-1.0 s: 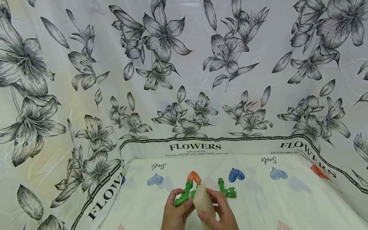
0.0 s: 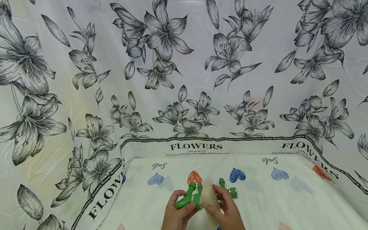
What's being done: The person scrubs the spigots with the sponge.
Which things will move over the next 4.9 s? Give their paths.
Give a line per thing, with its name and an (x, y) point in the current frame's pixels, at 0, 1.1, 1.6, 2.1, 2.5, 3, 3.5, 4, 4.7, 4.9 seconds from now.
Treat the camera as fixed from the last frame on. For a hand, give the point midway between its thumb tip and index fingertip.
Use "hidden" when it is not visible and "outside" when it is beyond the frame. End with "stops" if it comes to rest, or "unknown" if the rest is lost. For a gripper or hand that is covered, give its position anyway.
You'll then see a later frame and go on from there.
beige sponge: (210, 198) (204, 204) (209, 199) (205, 202) (203, 204) (215, 202) (220, 203) (220, 202) (239, 199) (247, 203)
green plastic spigot: (188, 198) (187, 197) (188, 199) (185, 197) (181, 192) (149, 190) (131, 209) (133, 212) stops
left hand: (188, 199) (187, 198) (187, 199) (185, 198) (178, 188) (145, 193) (125, 216) (127, 219) (169, 193) (183, 185)
right hand: (204, 194) (198, 199) (204, 195) (200, 199) (197, 201) (209, 197) (215, 197) (215, 197) (234, 195) (242, 198)

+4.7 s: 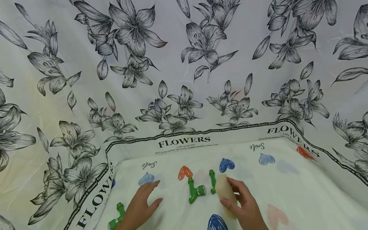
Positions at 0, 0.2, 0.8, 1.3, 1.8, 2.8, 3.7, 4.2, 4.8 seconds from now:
beige sponge: (225, 191) (233, 194) (236, 194) (235, 195) (225, 193) (203, 193) (206, 190) (199, 200) (206, 191)
green plastic spigot: (194, 191) (194, 191) (194, 191) (201, 192) (196, 186) (174, 198) (172, 200) (177, 190) (177, 200)
left hand: (157, 192) (171, 183) (202, 183) (202, 192) (192, 176) (185, 183) (184, 185) (183, 181) (187, 186)
right hand: (220, 188) (228, 190) (231, 189) (230, 190) (219, 189) (196, 191) (198, 188) (192, 198) (199, 190)

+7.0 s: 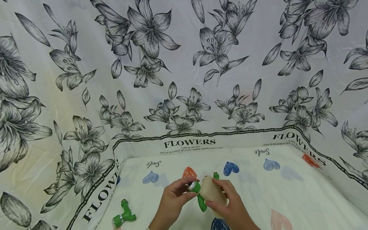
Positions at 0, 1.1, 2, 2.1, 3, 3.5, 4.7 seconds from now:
right hand: (204, 190) (208, 187) (200, 195) (201, 193) (204, 190) (203, 193) (210, 183)

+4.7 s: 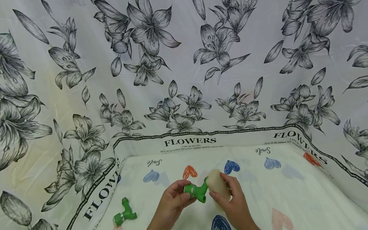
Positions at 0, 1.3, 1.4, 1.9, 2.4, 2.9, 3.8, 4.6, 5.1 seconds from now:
beige sponge: (217, 185) (208, 195) (208, 194) (216, 187) (217, 186) (210, 191) (207, 193) (215, 186) (207, 195)
green plastic spigot: (199, 191) (194, 188) (194, 188) (199, 191) (200, 191) (196, 190) (199, 194) (202, 194) (197, 183)
left hand: (187, 189) (185, 186) (186, 186) (189, 190) (189, 190) (187, 188) (199, 199) (200, 203) (197, 196)
right hand: (211, 182) (201, 192) (202, 191) (209, 184) (211, 182) (205, 188) (203, 190) (209, 183) (200, 193)

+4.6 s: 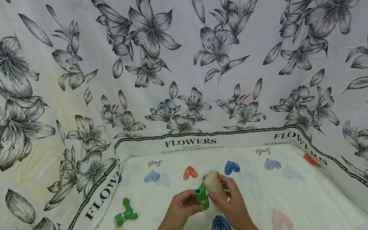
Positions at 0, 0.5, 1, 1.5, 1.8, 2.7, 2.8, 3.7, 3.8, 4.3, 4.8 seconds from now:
beige sponge: (215, 186) (207, 194) (210, 192) (215, 187) (211, 190) (208, 195) (209, 194) (204, 198) (203, 198) (205, 197) (213, 195)
green plastic spigot: (202, 194) (197, 183) (197, 185) (199, 191) (198, 189) (194, 183) (194, 183) (192, 182) (192, 181) (194, 181) (198, 186)
left hand: (200, 202) (197, 196) (198, 197) (198, 200) (198, 198) (194, 192) (194, 193) (192, 189) (191, 188) (192, 190) (195, 192)
right hand: (209, 183) (200, 192) (203, 190) (208, 184) (204, 188) (201, 192) (202, 191) (198, 195) (197, 196) (199, 195) (205, 188)

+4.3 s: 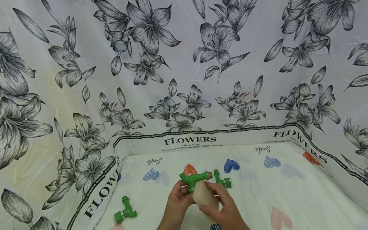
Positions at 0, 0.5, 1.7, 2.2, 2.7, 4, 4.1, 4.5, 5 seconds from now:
beige sponge: (204, 196) (213, 193) (210, 191) (206, 194) (203, 198) (203, 197) (203, 197) (206, 193) (208, 192)
green plastic spigot: (193, 180) (197, 185) (196, 184) (193, 182) (188, 181) (187, 185) (186, 186) (186, 187) (188, 189)
right hand: (198, 194) (204, 187) (202, 187) (200, 191) (196, 194) (197, 194) (197, 193) (200, 190) (202, 187)

